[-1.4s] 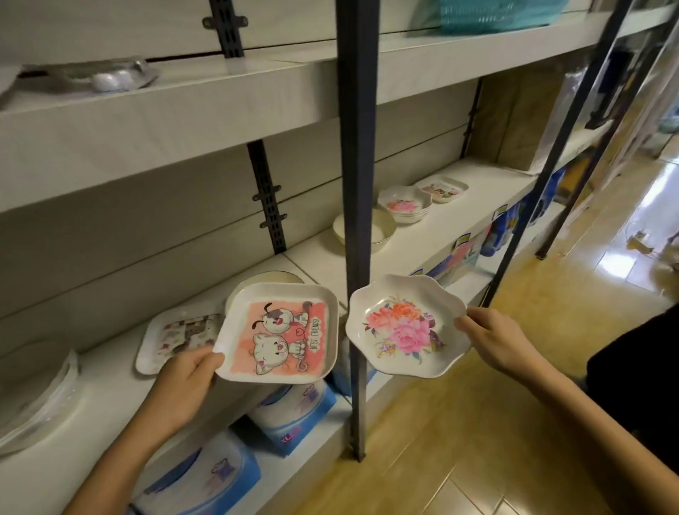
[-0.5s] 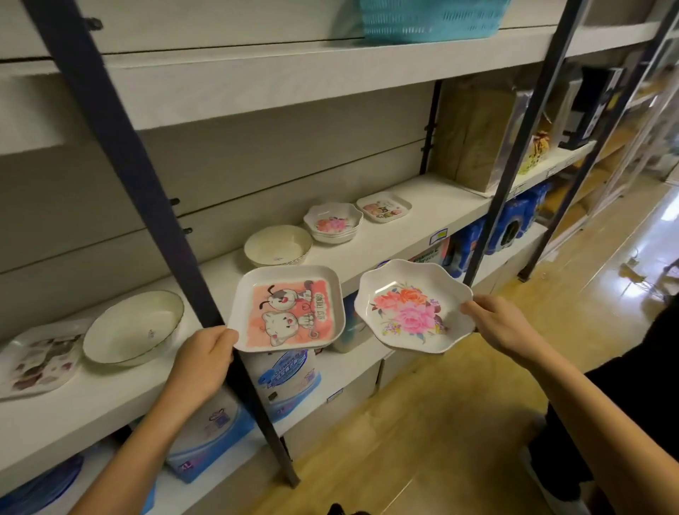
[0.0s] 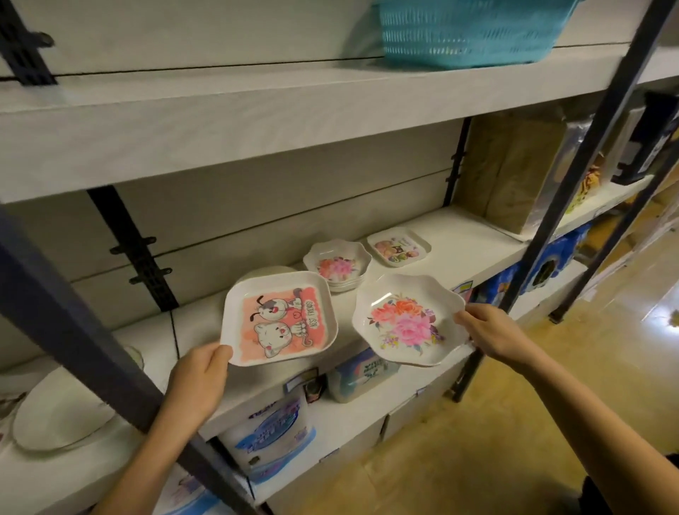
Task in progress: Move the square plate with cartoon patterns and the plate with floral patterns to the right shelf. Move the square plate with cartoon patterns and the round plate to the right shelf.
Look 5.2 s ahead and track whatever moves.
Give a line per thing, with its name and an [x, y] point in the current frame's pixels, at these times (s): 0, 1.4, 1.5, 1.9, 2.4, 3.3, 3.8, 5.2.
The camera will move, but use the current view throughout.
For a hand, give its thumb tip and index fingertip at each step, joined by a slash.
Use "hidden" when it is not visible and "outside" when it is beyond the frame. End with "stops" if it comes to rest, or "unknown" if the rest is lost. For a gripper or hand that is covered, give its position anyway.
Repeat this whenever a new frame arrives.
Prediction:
square plate with pink cartoon dogs: [279, 319] [285, 275] [284, 274] [304, 260] [375, 237] [402, 241] stops
scalloped plate with pink peonies: [408, 320] [338, 259] [338, 259] [332, 257] stops
left hand: [224, 342]/[237, 360] [252, 309]/[273, 314] [249, 307]/[270, 312] [277, 283]/[293, 292] [355, 246]/[362, 258] [387, 237]/[378, 252] [343, 283]/[335, 299] outside
right hand: [452, 311]/[449, 328] [360, 235]/[365, 247] [362, 236]/[367, 246] [391, 237]/[390, 240] [455, 228]/[450, 230] [462, 217]/[454, 221] [406, 240]/[399, 246] outside

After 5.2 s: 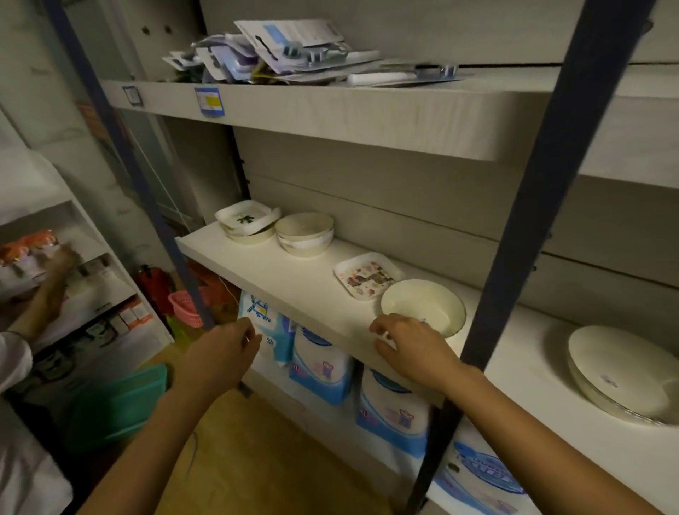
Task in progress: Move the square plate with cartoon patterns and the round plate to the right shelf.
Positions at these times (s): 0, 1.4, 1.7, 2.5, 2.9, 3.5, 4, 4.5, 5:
square plate with cartoon giraffe: [368, 276] [368, 276] [368, 276] [359, 275] [333, 260] [341, 307] [424, 429] [540, 476] [589, 412]
round cream plate with dark rim: [423, 309] [413, 308] [398, 306] [382, 321] [375, 333] [432, 445] outside outside outside
left hand: [259, 327]/[254, 331] [300, 251]/[292, 256] [326, 252]/[324, 251] [328, 261]/[331, 263] [303, 245]/[305, 250] [304, 282]/[305, 288] [363, 384]/[364, 393] [460, 419]/[466, 435] [512, 382]/[516, 391]
right hand: [374, 333]/[368, 321] [422, 332]/[435, 338] [411, 327]/[424, 330] [400, 347]/[403, 348] [392, 362]/[395, 368] outside outside outside outside

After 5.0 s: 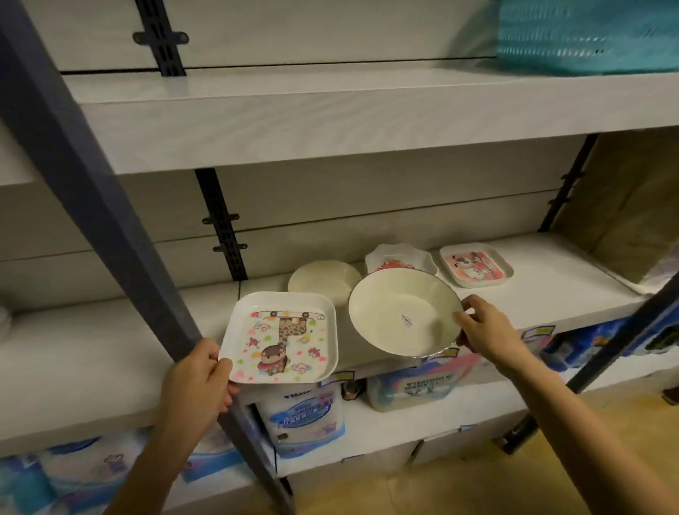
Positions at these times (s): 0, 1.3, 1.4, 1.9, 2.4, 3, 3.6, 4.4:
square plate with cartoon giraffe: [281, 339] [290, 302] [294, 299] [362, 281] [455, 255] [481, 253] stops
round cream plate with dark rim: [405, 312] [328, 283] [314, 286] stops
left hand: [227, 356]/[233, 361] [236, 337]/[248, 341] [240, 333]/[255, 335] [318, 300]/[323, 303] [417, 272]/[419, 275] [454, 270]/[450, 268] [461, 260]/[446, 264] [364, 332]/[348, 344]
right hand: [454, 310]/[450, 311] [362, 277]/[361, 280] [369, 280]/[367, 283] [463, 297]/[455, 292] [553, 275]/[538, 272] [583, 258]/[565, 257] [572, 256]/[555, 254] [451, 294]/[428, 287]

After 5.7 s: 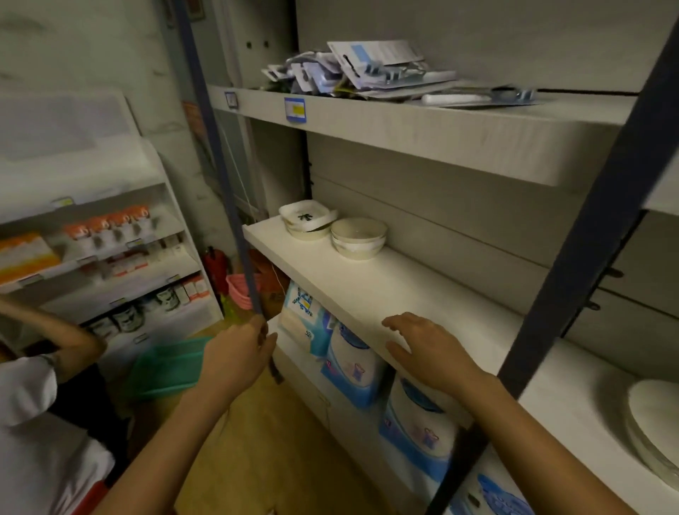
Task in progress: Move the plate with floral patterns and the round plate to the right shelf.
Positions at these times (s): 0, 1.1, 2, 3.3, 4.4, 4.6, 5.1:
round cream plate with dark rim: [359, 230] [359, 230] [359, 230] [368, 243] [344, 248] [337, 266] [357, 357]
scalloped plate with pink peonies: hidden [343, 240] [343, 240] [349, 229] [338, 222] [341, 237] [357, 284]
left hand: [276, 325]/[267, 329] [296, 225]/[294, 228] [309, 216]/[307, 219] [334, 234]/[326, 235] [321, 221]/[308, 220] [324, 234]/[310, 229] [337, 268]/[318, 267]
right hand: [385, 332]/[377, 310] [347, 244]/[356, 242] [371, 233]/[379, 242] [398, 271]/[380, 275] [377, 298]/[363, 304] [368, 326]/[354, 335] [395, 466]/[382, 484]

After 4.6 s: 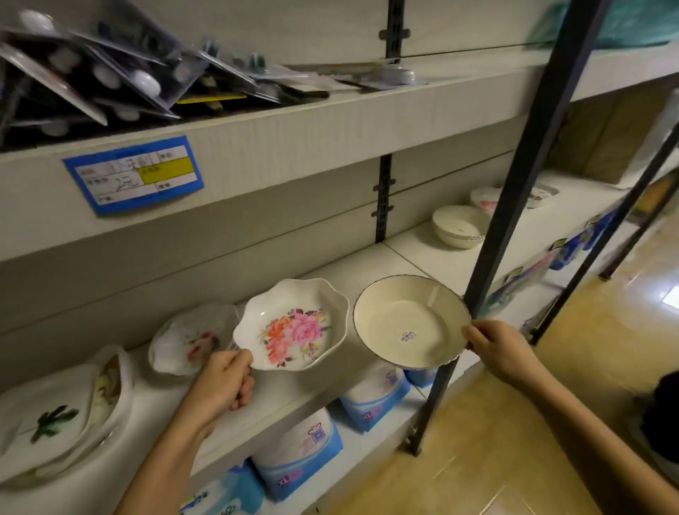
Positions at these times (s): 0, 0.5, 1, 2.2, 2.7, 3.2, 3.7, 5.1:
round cream plate with dark rim: [412, 322] [542, 321] [669, 306] [544, 205] [473, 213] [459, 221] stops
scalloped plate with pink peonies: [292, 325] [422, 315] [559, 298] [520, 214] [518, 208] [517, 202] [528, 184] [510, 194]
left hand: [249, 355]/[244, 370] [379, 335]/[386, 355] [522, 314]/[543, 329] [505, 233]/[525, 239] [512, 238]/[541, 237] [510, 226]/[536, 231] [518, 198]/[537, 199] [530, 211]/[543, 216]
right hand: [461, 326]/[460, 348] [597, 333]/[594, 354] outside [576, 201]/[583, 212] [502, 203]/[515, 211] [529, 203]/[524, 211] [589, 189]/[584, 196] [555, 193]/[548, 200]

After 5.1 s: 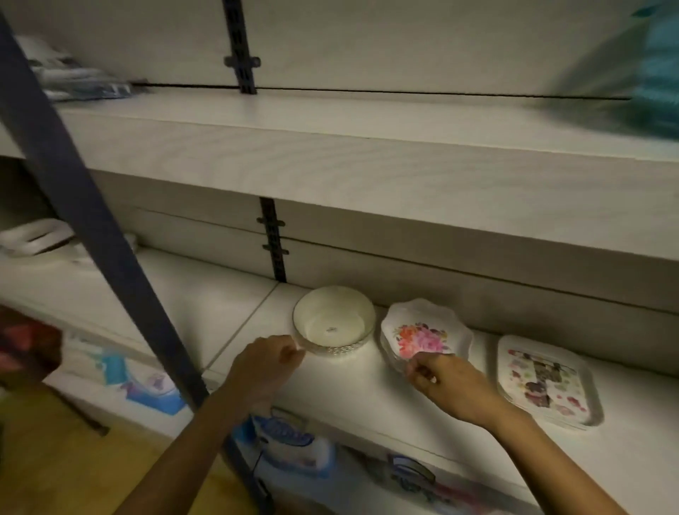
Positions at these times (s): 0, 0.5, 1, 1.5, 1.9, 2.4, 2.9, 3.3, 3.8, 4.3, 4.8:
scalloped plate with multicolored bouquet: [94, 251] [94, 251] [94, 251] [94, 251] [94, 251] [94, 251] [92, 251] [95, 251] [95, 244] [90, 268] [70, 278]
round cream plate with dark rim: hidden hidden hidden hidden hidden hidden [8, 245] [8, 245] [8, 245] [34, 236] outside
left hand: [304, 349]/[294, 364] [108, 381]/[94, 403] outside outside outside outside outside outside [43, 254]/[48, 267] [60, 262]/[51, 267] [40, 249]/[28, 258]
right hand: [407, 369]/[406, 374] [221, 368]/[224, 373] [32, 370]/[45, 368] [33, 302]/[46, 298] [62, 272]/[74, 272] [83, 245]/[94, 260] [96, 253]/[104, 261] [100, 248]/[113, 256] [104, 253]/[94, 266] [99, 286]/[78, 296] [74, 303]/[52, 313]

